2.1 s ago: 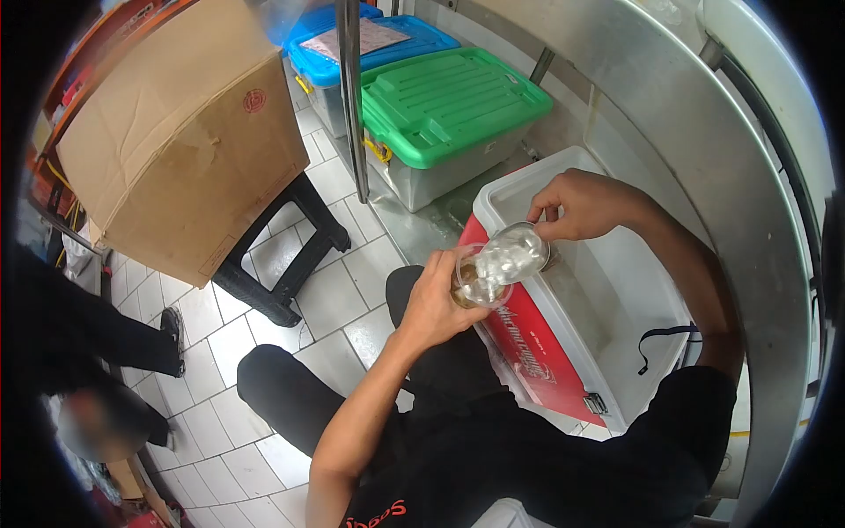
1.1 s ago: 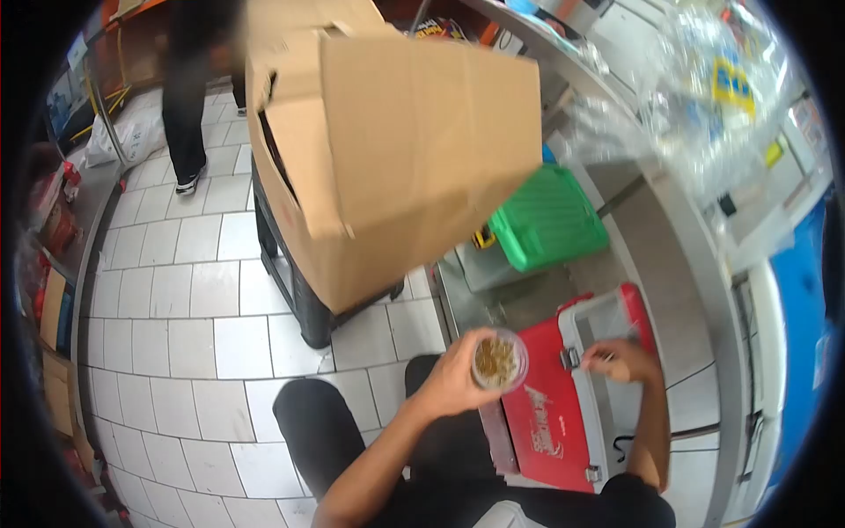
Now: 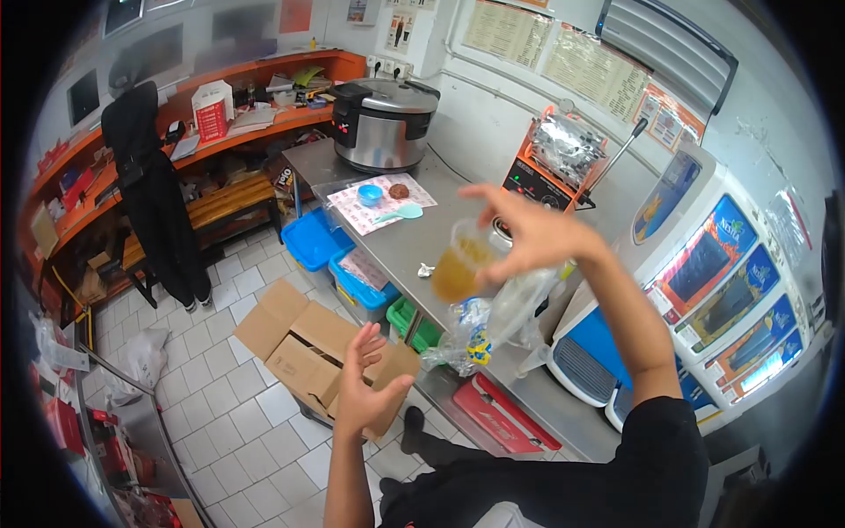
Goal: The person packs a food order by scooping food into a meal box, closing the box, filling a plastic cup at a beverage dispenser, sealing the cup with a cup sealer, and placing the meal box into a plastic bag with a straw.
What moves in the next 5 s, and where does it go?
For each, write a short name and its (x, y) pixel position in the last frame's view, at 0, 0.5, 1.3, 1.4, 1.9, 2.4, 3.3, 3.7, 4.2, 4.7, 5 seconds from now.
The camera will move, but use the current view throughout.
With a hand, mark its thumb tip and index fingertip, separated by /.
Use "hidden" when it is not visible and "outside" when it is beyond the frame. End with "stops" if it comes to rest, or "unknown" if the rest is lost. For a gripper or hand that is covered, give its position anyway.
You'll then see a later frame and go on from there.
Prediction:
clear plastic cup of iced tea: (462, 263) (513, 217) (512, 218) (512, 220) (512, 227) stops
metal sliding cup tray of the sealer: (498, 236) (498, 236) (501, 222) (505, 223) (514, 219) stops
sealer lever with black grip: (639, 128) (639, 128) hidden hidden hidden hidden hidden (647, 92) (668, 127) (627, 242) (628, 222)
left hand: (414, 379)/(368, 325) (446, 292)/(424, 271) (508, 248)/(499, 238) (515, 246)/(507, 235) (510, 250)/(505, 236) (445, 240)/(438, 235) (353, 335)/(336, 325) (355, 330)/(337, 322) (355, 332)/(337, 325) (358, 338)/(340, 330) (355, 331)/(338, 325)
right hand: (487, 281)/(468, 192) (519, 214)/(503, 183) (569, 125)/(572, 106) (569, 131)/(572, 118) (545, 153)/(550, 122) (552, 162)/(548, 117) (545, 160)/(549, 128) (592, 90)/(609, 89) (634, 101)/(632, 111) (577, 206)/(575, 219) (578, 190)/(574, 201)

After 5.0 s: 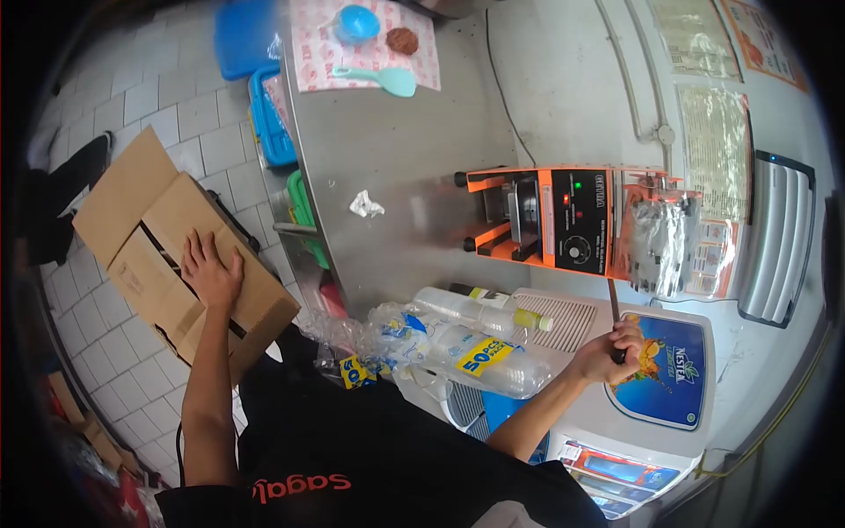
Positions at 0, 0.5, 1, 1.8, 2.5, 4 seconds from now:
clear plastic cup of iced tea: (510, 205) (510, 205) (510, 205) (503, 210) (494, 215) (506, 225)
metal sliding cup tray of the sealer: (520, 211) (520, 211) (520, 211) (519, 213) (489, 215) (510, 225)
sealer lever with black grip: (618, 348) (636, 358) (635, 358) hidden hidden hidden
left hand: (230, 250)/(208, 233) (231, 244)/(211, 228) (232, 246)/(210, 228) (514, 220)/(511, 219) (472, 221)/(471, 240) (443, 183)/(482, 205)
right hand: (633, 349)/(617, 345) (634, 349)/(618, 351) (638, 347)/(622, 349) (659, 256)/(683, 258) (651, 246)/(703, 224) (519, 229)/(534, 206)

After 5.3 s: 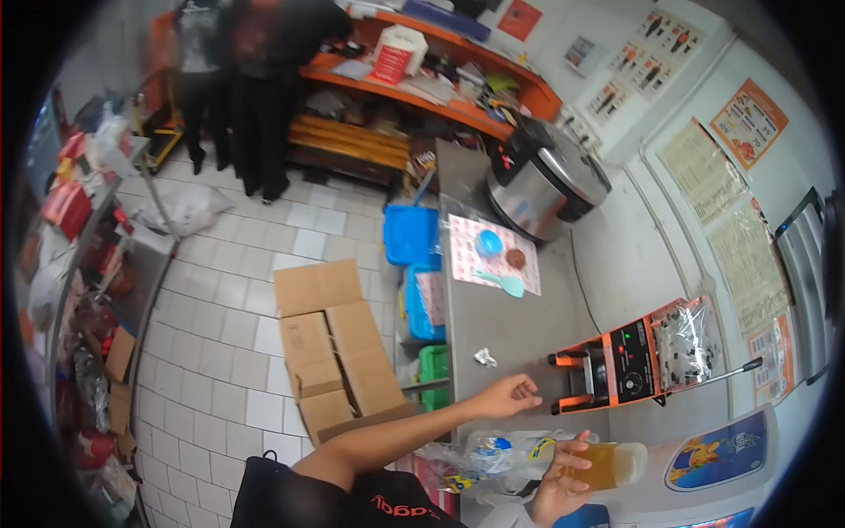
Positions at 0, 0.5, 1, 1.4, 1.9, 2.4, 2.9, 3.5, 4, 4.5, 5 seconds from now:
clear plastic cup of iced tea: (609, 465) outside hidden hidden hidden hidden hidden hidden hidden hidden hidden
left hand: (537, 402)/(533, 392) outside unknown
right hand: (604, 469)/(590, 432) outside/(324, 527) unknown

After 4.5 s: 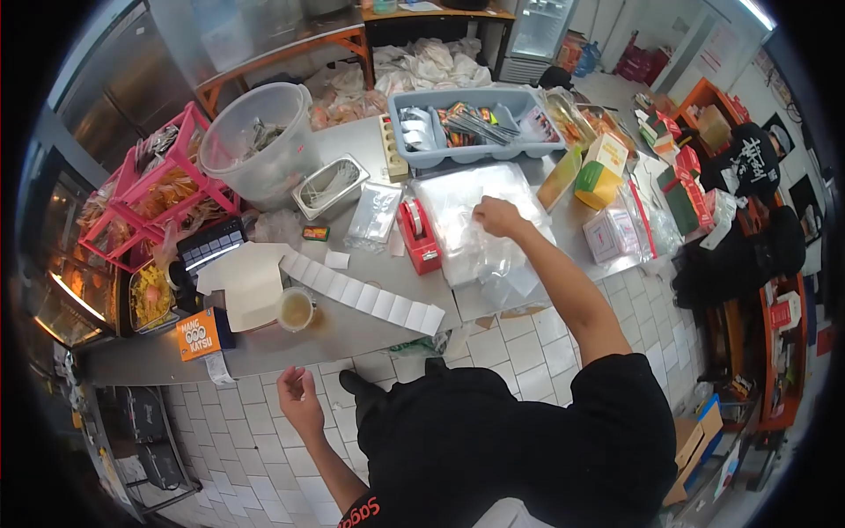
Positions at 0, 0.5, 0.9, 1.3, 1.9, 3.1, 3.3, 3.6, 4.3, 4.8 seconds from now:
clear plastic bag: (482, 215) (519, 103) (447, 263) (396, 317) (276, 453) (153, 446) (132, 417) (124, 382) (117, 345) (131, 354)
left hand: (306, 374)/(294, 366) (401, 275)/(395, 257) (402, 310)/(418, 242) (333, 366)/(338, 366) (277, 462)/(281, 468) (152, 463)/(148, 459) (134, 426)/(137, 437) (114, 391)/(114, 397) (98, 344)/(96, 343) (102, 337)/(95, 336)
right hand: (481, 218)/(478, 219) (610, 74)/(590, 85) (530, 219)/(516, 216) (465, 262)/(459, 267) (283, 466)/(282, 456) (147, 424)/(147, 421) (133, 413)/(134, 409) (124, 369)/(124, 367) (125, 356)/(121, 350) (161, 390)/(161, 393)

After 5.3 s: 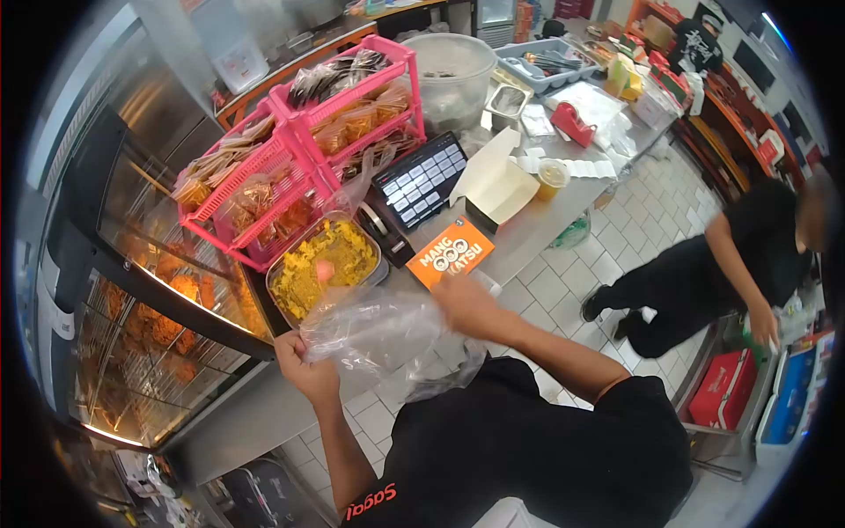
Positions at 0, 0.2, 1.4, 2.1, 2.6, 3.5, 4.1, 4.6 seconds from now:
orange and blue meal box: (450, 256) (450, 256) (447, 256) (364, 331) (461, 248) stops
clear plastic bag: (385, 337) (395, 353) (365, 348) (378, 333) (404, 291) (457, 238) stops
printed paper receipt: (485, 284) (485, 284) (485, 284) hidden hidden hidden hidden (481, 385)
left hand: (312, 334)/(303, 347) (326, 356)/(315, 351) (329, 369)/(290, 345) (347, 367)/(313, 330) (340, 327)/(337, 301) (458, 413)/(457, 415) (493, 408)/(485, 415) (481, 393)/(475, 384)
right hand: (441, 302)/(443, 297) (425, 329)/(425, 324) (464, 278)/(411, 248) (395, 350)/(345, 303) (462, 285)/(421, 266) (461, 371)/(448, 353) (462, 364)/(460, 360) (478, 370)/(475, 362)

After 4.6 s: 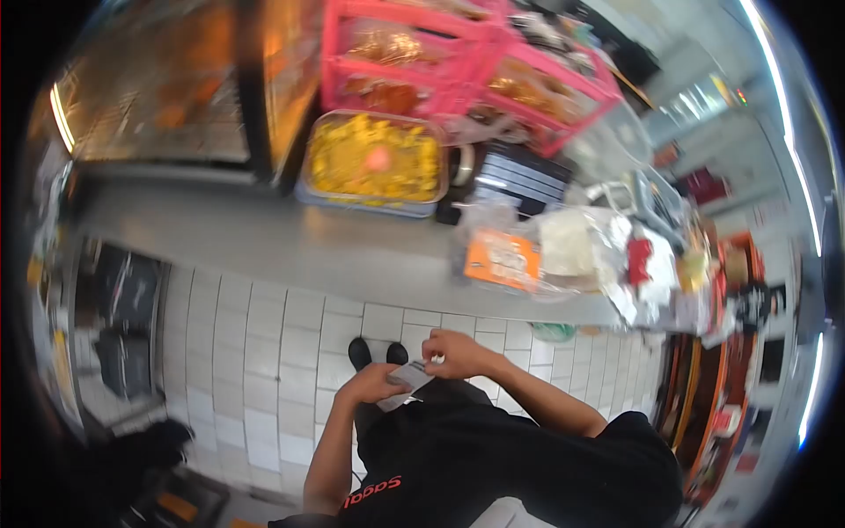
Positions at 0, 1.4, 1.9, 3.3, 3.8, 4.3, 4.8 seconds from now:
printed paper receipt: (407, 380) (575, 271) (598, 265) (627, 257) (627, 259) (616, 257) (631, 250)
left hand: (410, 390)/(408, 377) (627, 280)/(620, 274) (649, 270)/(643, 265) (672, 258)/(666, 252) (673, 258)/(667, 253) (665, 253)/(658, 247) (674, 245)/(671, 227)
right hand: (429, 369)/(430, 360) (773, 330)/(779, 329) (774, 314)/(781, 314) (777, 328)/(783, 330) (778, 328)/(785, 332) (674, 220)/(673, 218) (678, 220)/(679, 222)

